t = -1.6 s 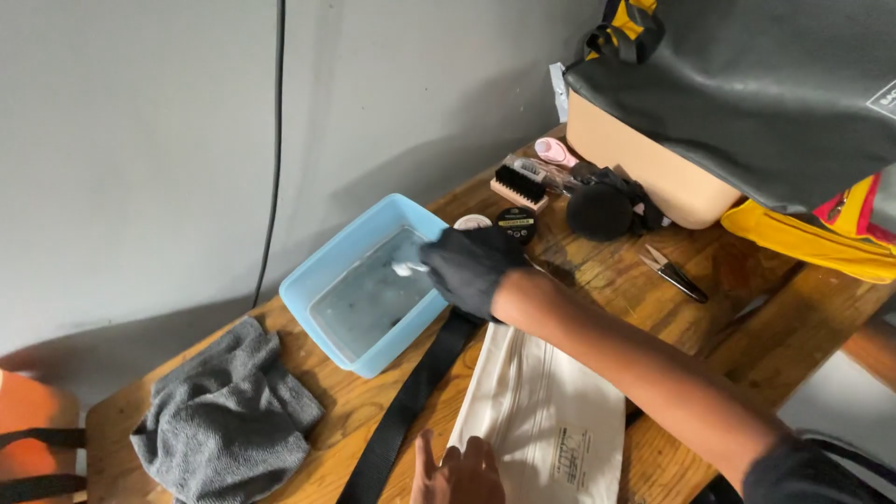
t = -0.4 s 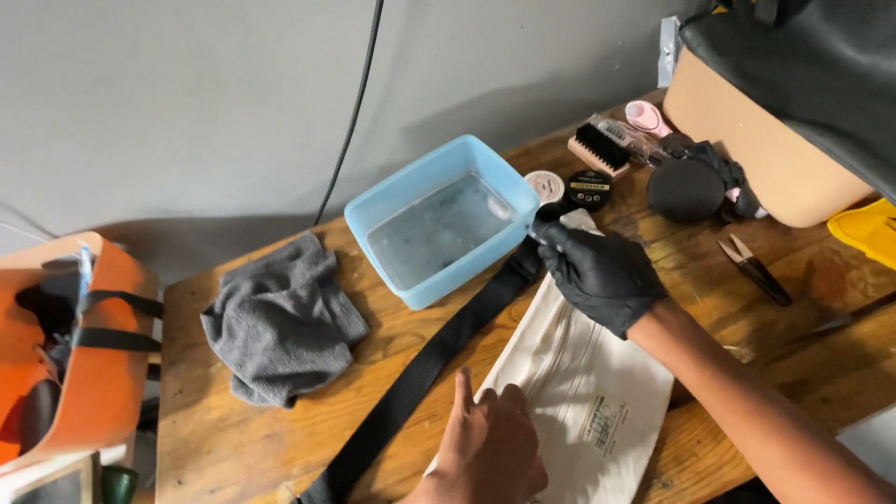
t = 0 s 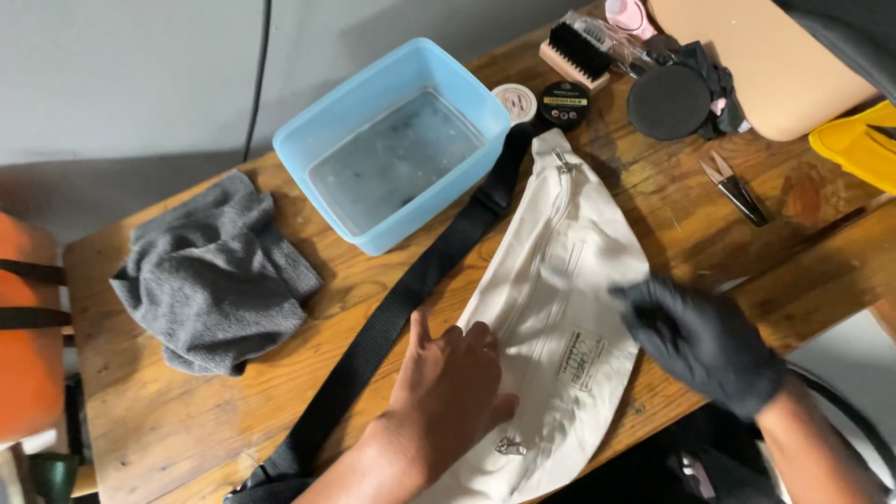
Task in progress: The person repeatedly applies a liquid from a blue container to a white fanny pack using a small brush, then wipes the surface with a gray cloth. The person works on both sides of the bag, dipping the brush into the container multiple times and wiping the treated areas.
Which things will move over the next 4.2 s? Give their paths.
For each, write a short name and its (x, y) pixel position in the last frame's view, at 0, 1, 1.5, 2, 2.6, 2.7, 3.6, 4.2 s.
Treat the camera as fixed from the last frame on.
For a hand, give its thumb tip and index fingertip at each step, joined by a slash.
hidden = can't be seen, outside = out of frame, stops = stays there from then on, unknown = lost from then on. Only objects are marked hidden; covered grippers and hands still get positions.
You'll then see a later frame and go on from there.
small toothbrush with white bristles: (599, 288) (618, 351) (629, 376) (619, 397) (622, 355) (617, 355) (569, 382) (589, 330)
left hand: (520, 403)/(488, 348) (508, 392)/(488, 340) (513, 403)/(492, 338) (505, 391)/(492, 337) (513, 399)/(495, 336) (512, 396)/(492, 337) (502, 379)/(498, 343) (502, 366)/(499, 336)
right hand: (625, 320)/(624, 308) (635, 379)/(629, 365) (651, 404)/(647, 394) (647, 423)/(638, 406) (634, 376)/(631, 367) (625, 380)/(630, 372) (585, 401)/(586, 399) (600, 354)/(596, 331)

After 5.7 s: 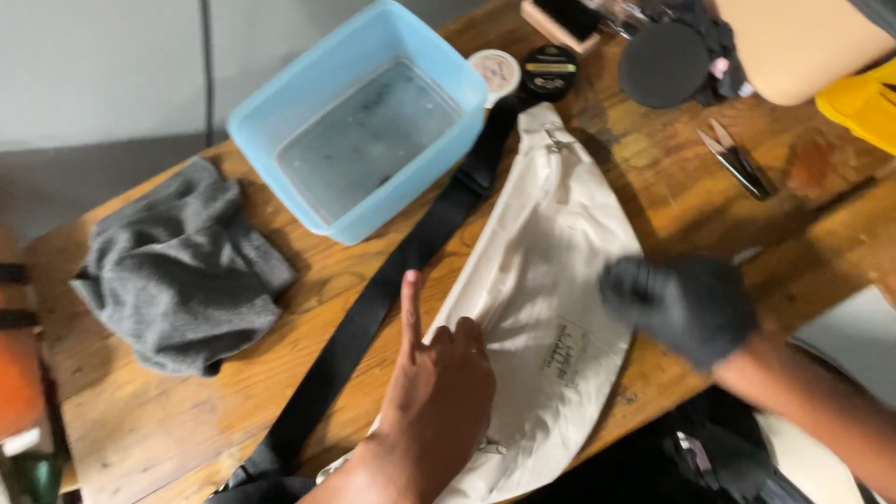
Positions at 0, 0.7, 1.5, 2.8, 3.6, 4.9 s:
small toothbrush with white bristles: (599, 287) (596, 366) (602, 288) (603, 232) (592, 240) (640, 374)
left hand: (469, 372)/(468, 360) (467, 370)/(466, 356) (481, 374)/(477, 336) (470, 366)/(463, 356) (477, 362)/(471, 351) (557, 426)/(481, 324)
right hand: (604, 298)/(612, 296) (612, 396)/(600, 366) (611, 297)/(606, 292) (617, 239)/(609, 230) (612, 241)/(601, 246) (662, 387)/(659, 381)

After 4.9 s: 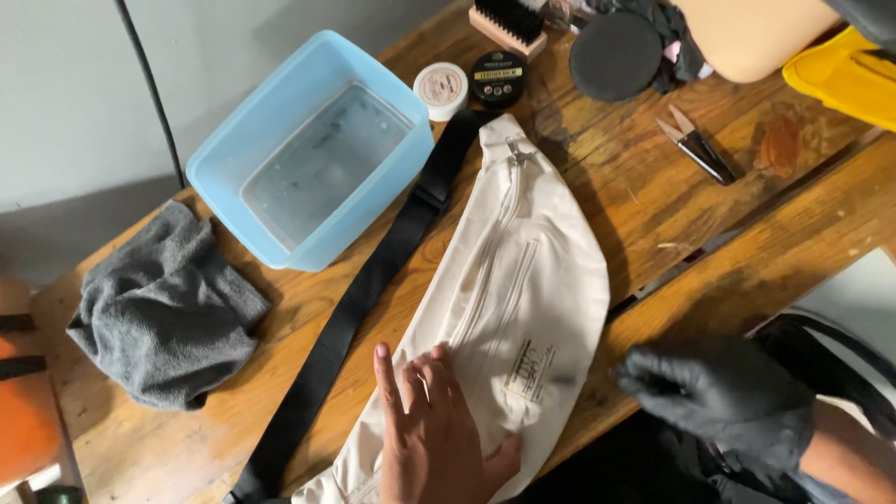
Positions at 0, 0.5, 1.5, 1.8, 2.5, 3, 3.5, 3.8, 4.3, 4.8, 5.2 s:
small toothbrush with white bristles: (608, 378) (454, 185) (307, 135) (370, 137) (574, 314) (618, 384) (601, 371) (600, 365) (638, 356) (618, 397) (652, 317)
left hand: (523, 437)/(437, 342) (477, 479)/(440, 442) (459, 434)/(448, 448) (457, 415)/(445, 422) (489, 432)/(495, 391) (486, 408)/(487, 382) (477, 413)/(487, 376) (474, 412)/(486, 374) (477, 415)/(486, 375) (481, 419)/(490, 386) (484, 421)/(494, 390)
right hand: (629, 390)/(626, 384) (498, 213)/(498, 194) (312, 143)/(327, 131) (376, 150)/(391, 147) (616, 345)/(601, 318) (652, 432)/(653, 399) (641, 411)/(635, 379) (635, 399)/(622, 381) (663, 380)/(653, 361) (647, 414)/(628, 395) (688, 334)/(690, 328)

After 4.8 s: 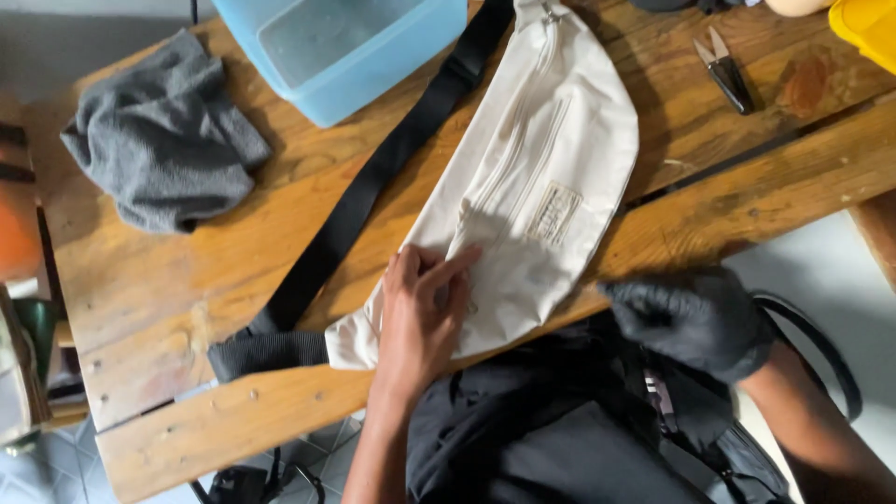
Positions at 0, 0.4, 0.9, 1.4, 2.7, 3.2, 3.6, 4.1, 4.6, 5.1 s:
small toothbrush with white bristles: (594, 284) (643, 225) (593, 304) (631, 274) (629, 132) outside outside outside outside outside
right hand: (616, 304)/(604, 281) (673, 245)/(676, 240) (619, 322)/(613, 306) (649, 303)/(642, 283) (671, 152)/(668, 135) outside outside outside (478, 1)/outside outside

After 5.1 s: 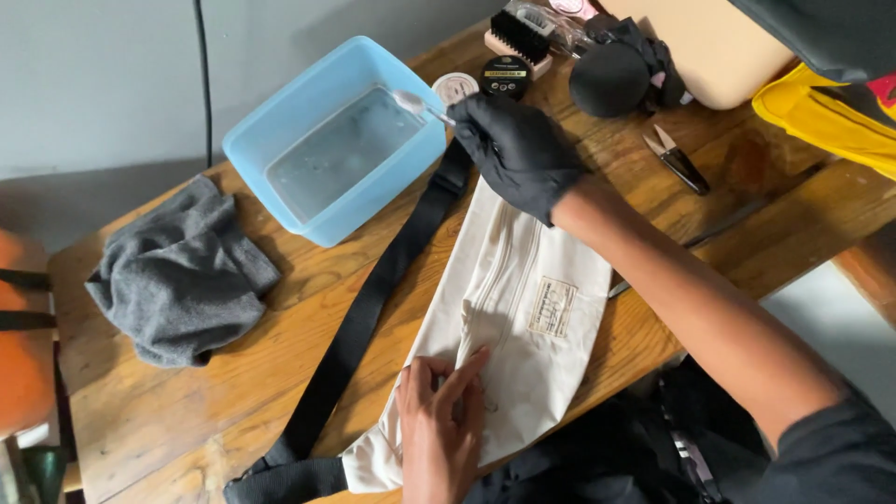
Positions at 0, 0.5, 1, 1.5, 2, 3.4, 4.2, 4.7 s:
small toothbrush with white bristles: (437, 115) (632, 332) (621, 335) (623, 305) (630, 279) (633, 298) (576, 336) (631, 291)
right hand: (464, 133)/(456, 128) (652, 349)/(644, 329) (640, 357)/(622, 341) (656, 336)/(636, 304) (651, 304)/(625, 279) (665, 324)/(647, 297) (610, 330)/(596, 315) (648, 313)/(642, 310)

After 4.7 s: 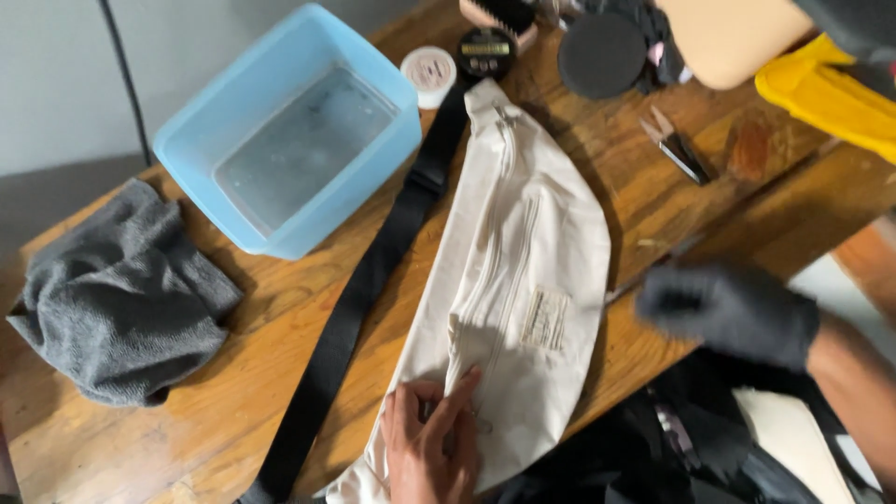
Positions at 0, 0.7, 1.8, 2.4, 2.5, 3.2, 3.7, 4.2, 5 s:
small toothbrush with white bristles: (630, 298) (648, 254) (639, 259) (348, 143) (290, 115) (386, 141) (398, 102) (621, 275) (602, 296)
left hand: (458, 409)/(475, 372) (458, 405)/(475, 373) (459, 408)/(477, 373) (465, 411)/(478, 374) (459, 409)/(476, 374) (463, 411)/(476, 375) (462, 407)/(478, 372) (424, 414)/(438, 384) (415, 414)/(432, 381)
right hand: (648, 322)/(641, 318) (668, 276)/(657, 274) (658, 281)/(650, 281) (384, 152)/(383, 141) (321, 112)/(319, 111) (410, 143)/(414, 136) (430, 110)/(413, 85) (642, 281)/(633, 267) (629, 300)/(616, 293)

